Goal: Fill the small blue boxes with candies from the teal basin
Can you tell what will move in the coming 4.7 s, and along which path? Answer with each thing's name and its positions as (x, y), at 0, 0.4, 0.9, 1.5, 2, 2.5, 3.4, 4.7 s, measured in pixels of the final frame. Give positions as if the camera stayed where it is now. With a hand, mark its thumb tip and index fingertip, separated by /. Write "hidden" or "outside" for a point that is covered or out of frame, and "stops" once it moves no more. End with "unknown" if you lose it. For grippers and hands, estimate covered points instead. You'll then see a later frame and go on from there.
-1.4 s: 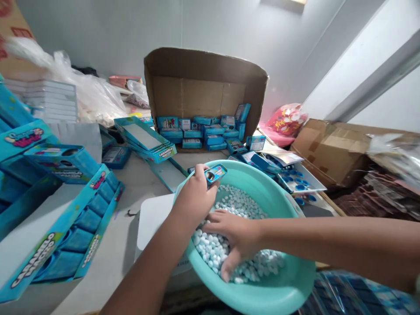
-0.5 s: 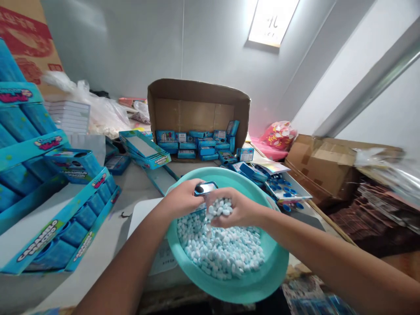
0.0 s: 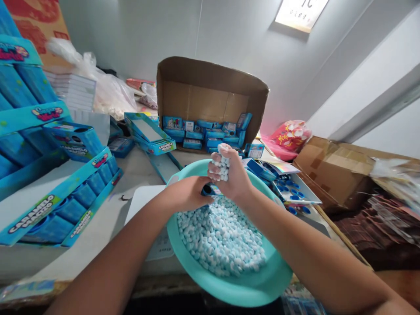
small blue candy box: (210, 192) (207, 193) (207, 191) (208, 188) (209, 186) (207, 179) (204, 179) (205, 170)
left hand: (214, 199)/(217, 185) (212, 198)/(211, 191) (213, 196)/(214, 189) (212, 197)/(209, 184) (215, 194)/(214, 179) (216, 183)/(212, 171) (209, 185)/(208, 177) (206, 173)/(203, 158)
right hand: (218, 148)/(224, 152) (219, 154)/(219, 157) (225, 148)/(222, 162) (228, 141)/(221, 160) (224, 145)/(213, 161) (217, 154)/(207, 147) (208, 170)/(205, 172) (193, 219)/(211, 210)

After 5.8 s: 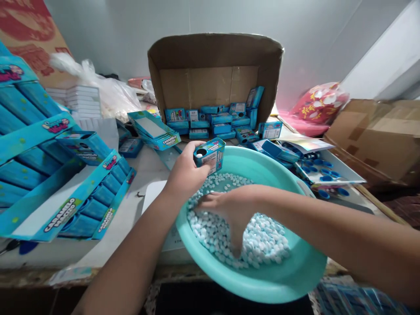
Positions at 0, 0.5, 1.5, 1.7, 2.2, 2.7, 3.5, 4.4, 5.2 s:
small blue candy box: (210, 156) (213, 160) (217, 187) (219, 189) (218, 190) (217, 189) (220, 194) (226, 189) (220, 195)
handful of blue-white candies: hidden hidden (242, 161) (226, 150) (223, 162) (225, 164) (225, 157) (237, 144) (222, 160)
left hand: (214, 161)/(208, 146) (216, 165)/(213, 150) (223, 189)/(224, 178) (225, 193)/(225, 182) (226, 195)/(224, 181) (223, 193)/(225, 183) (216, 186)/(231, 177) (229, 192)/(233, 185) (216, 150)/(207, 158)
right hand: (242, 256)/(194, 214) (242, 261)/(205, 235) (228, 159)/(236, 151) (220, 135)/(230, 131) (217, 141)/(222, 143) (222, 142)/(224, 143) (227, 140)/(224, 149) (244, 127)/(242, 137) (222, 143)/(219, 151)

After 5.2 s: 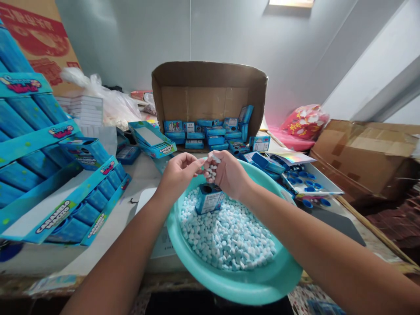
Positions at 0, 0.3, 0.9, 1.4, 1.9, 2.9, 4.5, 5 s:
small blue candy box: (209, 199) (209, 199) (209, 199) (209, 199) (209, 199) (212, 195) (215, 197) (211, 180)
handful of blue-white candies: (212, 167) (207, 172) (209, 180) hidden hidden hidden hidden hidden
left hand: (207, 158)/(199, 165) (202, 157)/(196, 158) (197, 153)/(195, 155) (194, 151)/(195, 155) (207, 179)/(210, 168) (215, 200)/(218, 187) (213, 186)/(217, 177) (208, 181)/(204, 158)
right hand: (212, 152)/(210, 159) (205, 159)/(204, 164) (197, 163)/(199, 171) (206, 165)/(191, 168) (220, 186)/(221, 188) (217, 179)/(214, 181) (226, 194)/(227, 192) (220, 209)/(220, 204)

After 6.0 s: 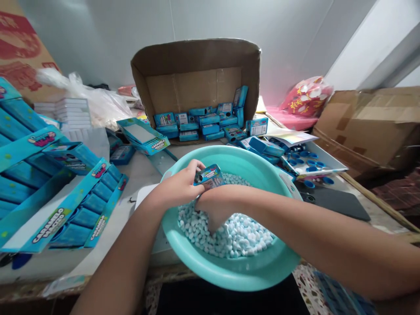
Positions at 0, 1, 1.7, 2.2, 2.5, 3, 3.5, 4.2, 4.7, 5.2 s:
small blue candy box: (209, 179) (209, 188) (207, 190) (208, 190) (207, 189) (207, 188) (201, 162) (145, 149) (136, 190) (141, 193)
handful of blue-white candies: hidden (205, 163) (206, 167) (206, 168) (204, 174) hidden hidden hidden hidden hidden
left hand: (208, 184)/(204, 171) (211, 192)/(210, 177) (211, 192)/(202, 186) (209, 189)/(204, 179) unknown
right hand: (213, 235)/(205, 219) (194, 154)/(196, 155) (195, 147)/(200, 155) (196, 143)/(206, 158) (197, 144)/(207, 159) (198, 131)/(198, 149) (206, 160)/(199, 150) (195, 192)/(194, 181) (197, 204)/(193, 197) (200, 201)/(198, 200)

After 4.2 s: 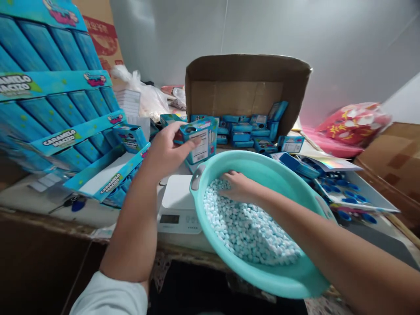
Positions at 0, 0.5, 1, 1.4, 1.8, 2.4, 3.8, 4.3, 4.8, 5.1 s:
small blue candy box: (199, 140) (177, 173) (179, 177) (179, 177) (179, 176) (208, 156) (178, 175) (178, 175) (177, 175) (185, 148)
left hand: (203, 141)/(198, 133) (174, 174)/(177, 165) (164, 133)/(174, 142) (162, 136)/(163, 132) (180, 184)/(185, 160) (198, 166)/(211, 158) (170, 142)/(170, 135) (165, 136)/(167, 138) (178, 180)/(182, 158) (186, 161)/(182, 148)
right hand: (219, 190)/(220, 180) (220, 201)/(217, 195) (224, 200)/(221, 198) (226, 202)/(223, 200) (221, 202)/(225, 203) (221, 205)/(223, 202) unknown

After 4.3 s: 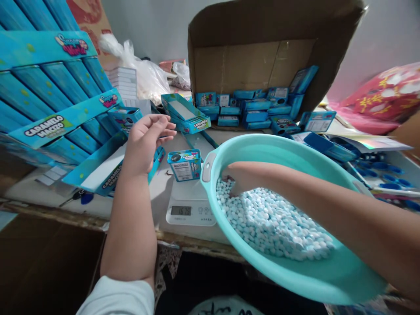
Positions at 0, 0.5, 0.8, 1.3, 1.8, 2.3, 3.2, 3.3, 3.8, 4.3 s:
small blue candy box: (185, 164) (184, 164) (192, 130) (211, 139) (216, 141) (216, 140) (184, 143) (181, 142) (185, 165) (184, 166)
left hand: (166, 115)/(168, 119) (185, 169)/(188, 143) (193, 147)/(187, 130) (212, 155)/(224, 152) (214, 155)/(231, 152) (213, 156)/(230, 153) (182, 143)/(172, 127) (177, 143)/(170, 126) (186, 168)/(190, 151) (178, 125)/(177, 126)

